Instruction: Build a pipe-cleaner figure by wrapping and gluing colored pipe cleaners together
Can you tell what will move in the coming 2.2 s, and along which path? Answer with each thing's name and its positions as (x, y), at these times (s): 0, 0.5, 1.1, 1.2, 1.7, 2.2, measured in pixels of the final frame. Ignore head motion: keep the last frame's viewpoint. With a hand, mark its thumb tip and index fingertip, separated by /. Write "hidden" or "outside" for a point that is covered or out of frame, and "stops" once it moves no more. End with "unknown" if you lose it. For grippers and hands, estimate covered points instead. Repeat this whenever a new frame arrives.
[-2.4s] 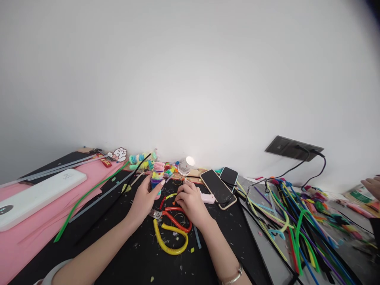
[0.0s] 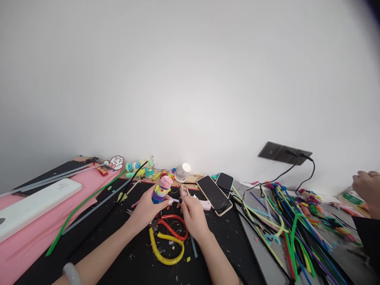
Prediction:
right hand: (182, 201)/(179, 210) (181, 203)/(179, 209) (183, 200)/(183, 210) (184, 200)/(183, 210) (180, 202)/(177, 211) (176, 207)/(174, 212)

